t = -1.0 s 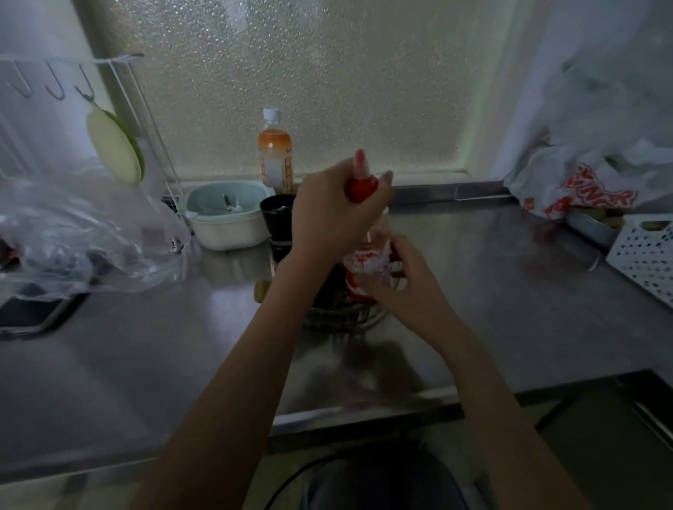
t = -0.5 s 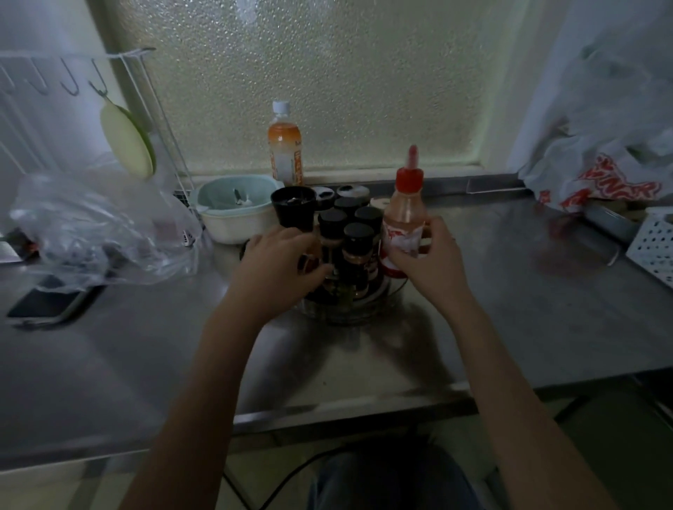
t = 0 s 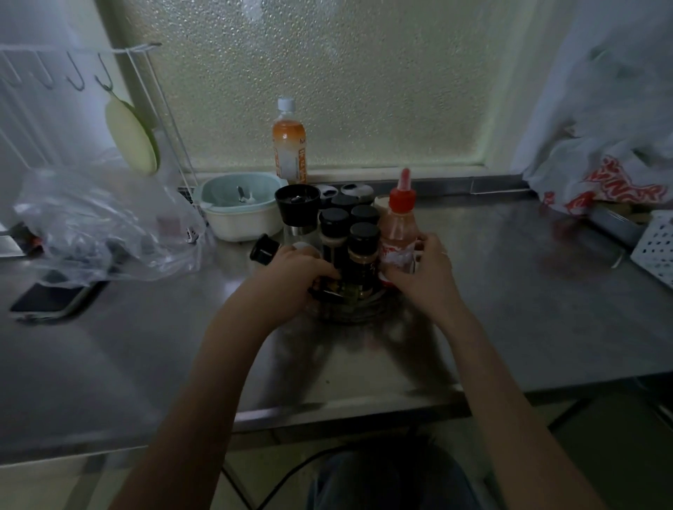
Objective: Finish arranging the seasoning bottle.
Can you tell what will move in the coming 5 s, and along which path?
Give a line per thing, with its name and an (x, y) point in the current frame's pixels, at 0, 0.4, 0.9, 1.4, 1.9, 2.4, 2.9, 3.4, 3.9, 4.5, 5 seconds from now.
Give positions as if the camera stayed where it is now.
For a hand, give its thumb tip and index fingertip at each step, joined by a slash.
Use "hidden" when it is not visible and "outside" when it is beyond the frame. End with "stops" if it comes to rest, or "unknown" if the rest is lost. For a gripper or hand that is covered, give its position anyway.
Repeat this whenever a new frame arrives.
small yellow-capped bottle: (334, 293) (338, 265) (347, 272) (352, 277) (345, 269) (350, 265) (351, 277) (344, 260) (320, 262) (315, 255) (319, 256)
black-capped red spice jar: (276, 256) (276, 256) (298, 268) (304, 263) (321, 262) (322, 261) (334, 257) (360, 252) (346, 264) stops
black-capped dark spice jar: (362, 262) (362, 262) (362, 262) (362, 262) (362, 262) (362, 262) (362, 262) (383, 256) (378, 259) (371, 255) (376, 254)
left hand: (318, 295)/(339, 272) (337, 265)/(356, 239) (287, 260)/(274, 230) (311, 253)/(291, 224) (332, 262)/(324, 229) (329, 284)/(315, 237) (334, 283)/(316, 274) (352, 307)/(352, 266) (333, 274)/(317, 243) (319, 274)/(302, 257) (307, 272)/(300, 276)
right hand: (378, 268)/(407, 237) (367, 266)/(384, 241) (362, 267)/(381, 247) (330, 277)/(352, 271) (337, 279)/(355, 247) (348, 271)/(373, 271) (337, 284)/(359, 276) (334, 277)/(350, 256) (371, 283)/(387, 275) (365, 278)/(375, 276) (367, 282)/(373, 282)

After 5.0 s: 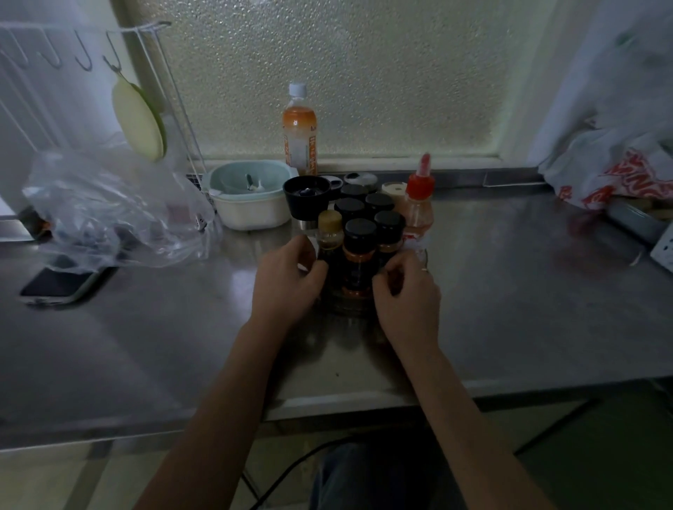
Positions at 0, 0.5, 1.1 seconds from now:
red-capped sauce bottle: (416, 219) (416, 219) (415, 172)
small yellow-capped bottle: (330, 246) (334, 247) (355, 196)
black-capped red spice jar: (359, 258) (359, 258) (377, 199)
black-capped dark spice jar: (387, 246) (387, 246) (397, 192)
round wire rack of seasonings: (354, 297) (358, 295) (370, 222)
left hand: (318, 262)/(310, 266) (309, 259)/(302, 261) (334, 211)/(328, 219)
right hand: (379, 274)/(385, 274) (364, 300)/(393, 300) (378, 236)/(396, 234)

